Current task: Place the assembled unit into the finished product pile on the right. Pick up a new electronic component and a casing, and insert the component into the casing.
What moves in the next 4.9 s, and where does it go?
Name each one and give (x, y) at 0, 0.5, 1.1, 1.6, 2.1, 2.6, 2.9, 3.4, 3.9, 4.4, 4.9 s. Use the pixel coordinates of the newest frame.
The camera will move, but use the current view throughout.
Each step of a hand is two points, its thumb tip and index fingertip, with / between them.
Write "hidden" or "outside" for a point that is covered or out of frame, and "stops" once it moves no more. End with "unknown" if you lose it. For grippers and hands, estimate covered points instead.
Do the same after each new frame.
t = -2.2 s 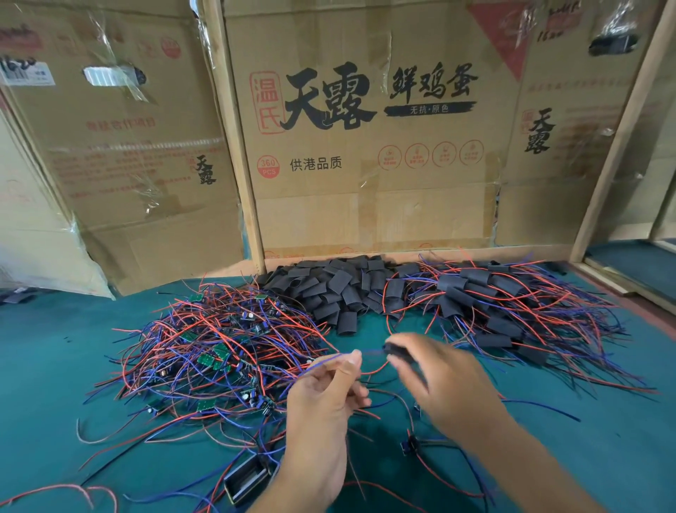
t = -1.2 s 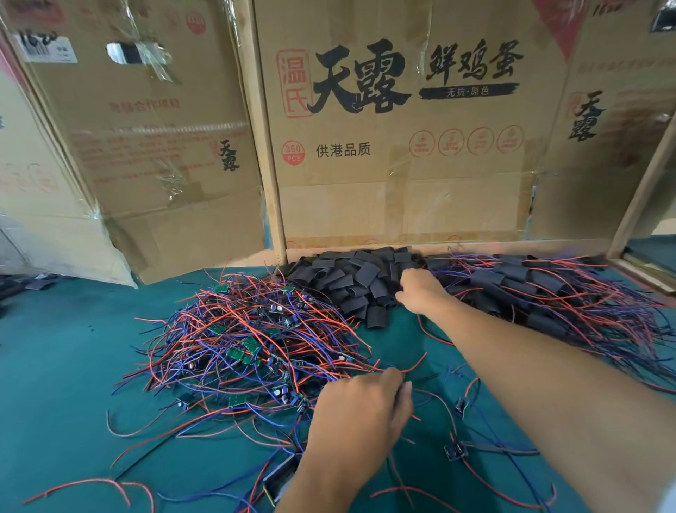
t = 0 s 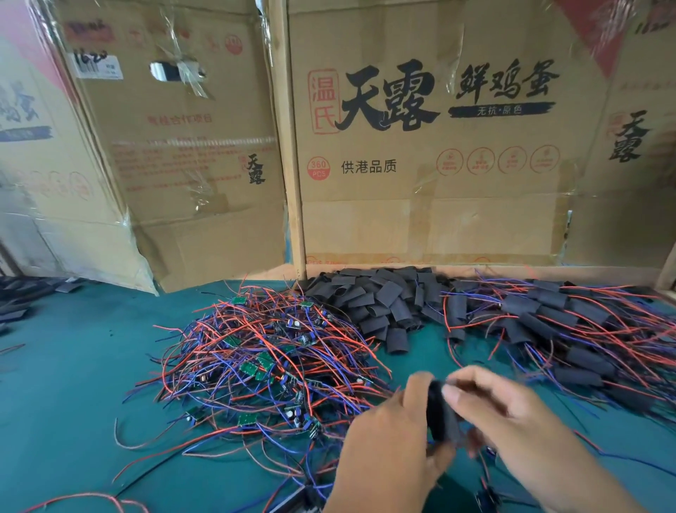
black sleeve casing: (443, 414) (460, 414) (463, 409) (464, 407) (446, 434) (450, 425) (478, 390) (484, 398) (490, 390) (504, 373) (498, 394)
small circuit board with wires: hidden hidden hidden (326, 299) (311, 324) (329, 331) (368, 376) (370, 357) (346, 348) (335, 341) (338, 340)
left hand: (458, 432)/(435, 367) (414, 406)/(401, 371) (293, 295)/(312, 291) (322, 304)/(331, 302) (302, 326)/(308, 314) (324, 337)/(337, 315) (374, 362)/(376, 355) (376, 398)/(396, 349) (343, 342)/(362, 348) (331, 338)/(352, 345) (336, 340)/(349, 342)
right hand: (439, 395)/(436, 404) (454, 407)/(441, 405) (455, 400)/(443, 402) (456, 396)/(446, 400) (432, 455)/(424, 436) (432, 439)/(435, 428) (461, 406)/(462, 396) (466, 404)/(468, 398) (476, 400)/(470, 379) (496, 389)/(482, 361) (490, 371)/(482, 406)

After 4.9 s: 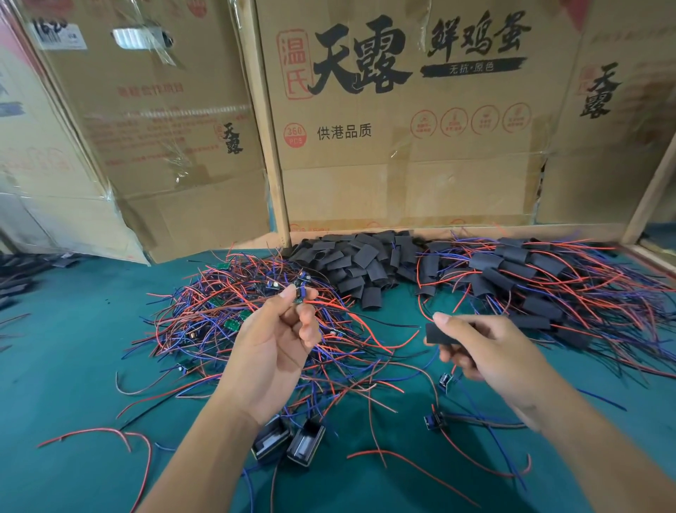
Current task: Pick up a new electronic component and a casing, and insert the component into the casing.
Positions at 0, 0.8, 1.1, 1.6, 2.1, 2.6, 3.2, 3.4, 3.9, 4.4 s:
black sleeve casing: (443, 333) (429, 348) (421, 356) (421, 353) (425, 342) (389, 358) (398, 369) (398, 370) (400, 370) (416, 343)
small circuit board with wires: (300, 291) (299, 291) (298, 291) (299, 291) (303, 292) (329, 313) (320, 306) (310, 314) (294, 304) (232, 294)
left hand: (295, 290)/(313, 294) (295, 289)/(311, 295) (294, 287)/(319, 297) (295, 286)/(319, 295) (296, 287)/(314, 300) (331, 300)/(340, 318) (353, 308)/(381, 321) (365, 320)/(381, 330) (339, 309)/(368, 322) (276, 285)/(315, 290)
right hand: (436, 314)/(429, 344) (417, 335)/(409, 359) (412, 342)/(403, 368) (411, 339)/(397, 363) (421, 327)/(407, 342) (384, 348)/(373, 360) (386, 343)/(387, 370) (384, 345)/(371, 367) (388, 346)/(372, 367) (402, 361)/(388, 323)

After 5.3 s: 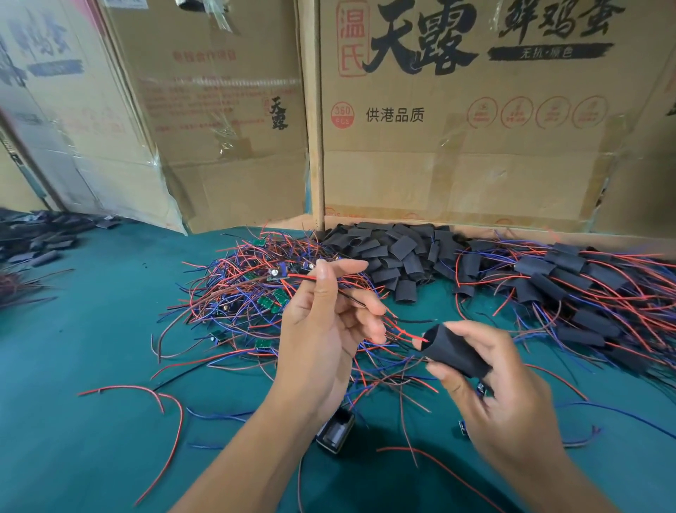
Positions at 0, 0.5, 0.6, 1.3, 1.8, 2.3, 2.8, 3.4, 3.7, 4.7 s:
black sleeve casing: (455, 352) (464, 349) (460, 349) (429, 364) (444, 352) (448, 347) (446, 346) (440, 348) (437, 351) (433, 359)
small circuit board with wires: (278, 271) (286, 270) (290, 270) (373, 316) (389, 323) (406, 331) (423, 339) (421, 342) hidden hidden
left hand: (325, 264)/(369, 272) (338, 268)/(378, 279) (342, 270)/(384, 280) (426, 333)/(447, 328) (395, 295)/(409, 310) (421, 329)/(414, 327) (417, 332)/(422, 334) (422, 340)/(417, 337) (417, 338)/(410, 332) (424, 359)/(414, 353)
right hand: (428, 370)/(449, 326) (436, 370)/(462, 318) (429, 367)/(453, 319) (403, 368)/(419, 335) (418, 358)/(433, 324) (437, 381)/(456, 342) (426, 349)/(429, 310) (428, 381)/(440, 341) (423, 377)/(430, 336) (432, 370)/(436, 351)

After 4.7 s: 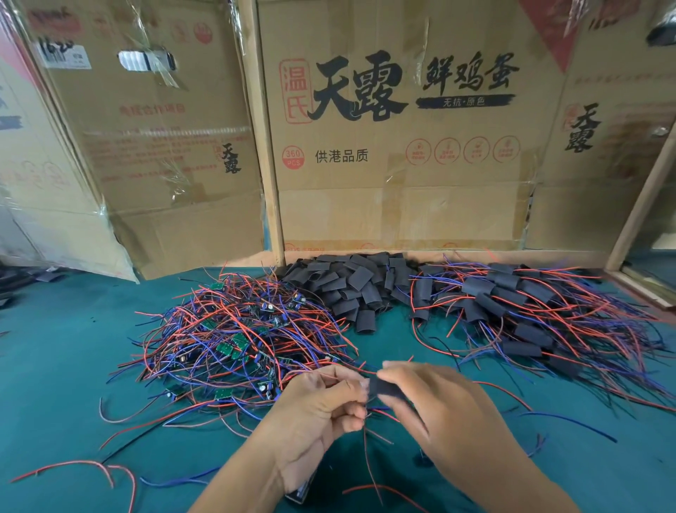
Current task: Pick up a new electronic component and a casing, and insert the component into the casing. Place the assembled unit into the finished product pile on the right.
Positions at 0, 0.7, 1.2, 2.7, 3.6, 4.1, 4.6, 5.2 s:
black sleeve casing: hidden hidden hidden (375, 378) (401, 376) (403, 373) (413, 362) (411, 349)
small circuit board with wires: hidden hidden hidden hidden hidden (220, 232) (256, 312) (281, 320)
left hand: (377, 394)/(367, 389) (336, 346)/(330, 372) (335, 348)/(321, 379) (377, 400)/(389, 334) (283, 324)/(277, 306) (238, 241)/(229, 235) (270, 306)/(252, 316) (296, 327)/(286, 328)
right hand: (388, 402)/(389, 384) (399, 295)/(400, 294) (345, 310)/(349, 294) (375, 364)/(348, 375) (407, 336)/(357, 364) (400, 346)/(367, 363) (397, 374)/(397, 347) (411, 374)/(399, 339)

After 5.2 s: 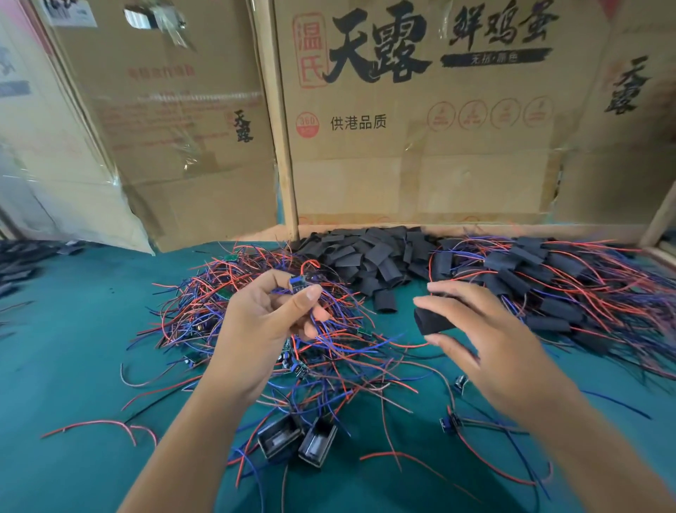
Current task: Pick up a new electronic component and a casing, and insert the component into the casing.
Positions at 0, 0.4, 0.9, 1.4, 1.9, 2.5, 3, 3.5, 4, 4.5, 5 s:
black sleeve casing: (434, 318) (413, 338) (418, 330) (407, 338) (400, 360) (396, 373) (403, 354) (405, 343) (409, 336) (411, 332) (414, 330)
small circuit board with wires: (299, 285) (298, 285) (295, 284) (296, 284) (289, 282) (285, 282) (333, 304) (374, 319) (386, 329) stops
left hand: (314, 292)/(304, 293) (312, 290)/(297, 289) (309, 290)/(298, 290) (310, 290)/(300, 291) (302, 286)/(289, 290) (302, 285)/(292, 291) (351, 302)/(336, 309) (384, 321)/(382, 334) (383, 326)/(382, 333) (378, 331)/(374, 319) (377, 325)/(379, 340)
right hand: (434, 344)/(421, 309) (413, 367)/(391, 336) (420, 355)/(399, 323) (408, 367)/(385, 338) (401, 384)/(374, 355) (390, 395)/(371, 352) (387, 374)/(398, 345) (387, 360)/(397, 325) (395, 359)/(400, 322) (399, 350)/(401, 313) (405, 350)/(400, 312)

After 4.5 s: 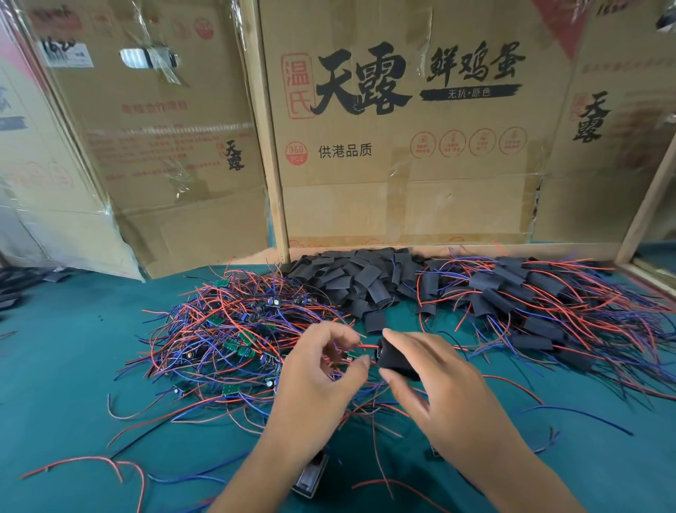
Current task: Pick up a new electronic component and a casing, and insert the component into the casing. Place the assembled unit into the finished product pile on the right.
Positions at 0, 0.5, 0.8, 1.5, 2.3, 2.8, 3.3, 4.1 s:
black sleeve casing: hidden hidden hidden hidden hidden (375, 295) (430, 332) (442, 345)
left hand: (366, 356)/(362, 345) (364, 351)/(366, 366) (366, 355)/(365, 378) (354, 345)/(355, 377) (308, 338)/(296, 365) (311, 341)/(297, 361) (342, 350)/(355, 339) (292, 266)/(314, 257)
right hand: (387, 375)/(388, 338) (392, 375)/(387, 337) (389, 387)/(383, 347) (406, 361)/(401, 346) (372, 297)/(382, 300) (362, 297)/(379, 290) (435, 330)/(425, 334) (445, 317)/(419, 347)

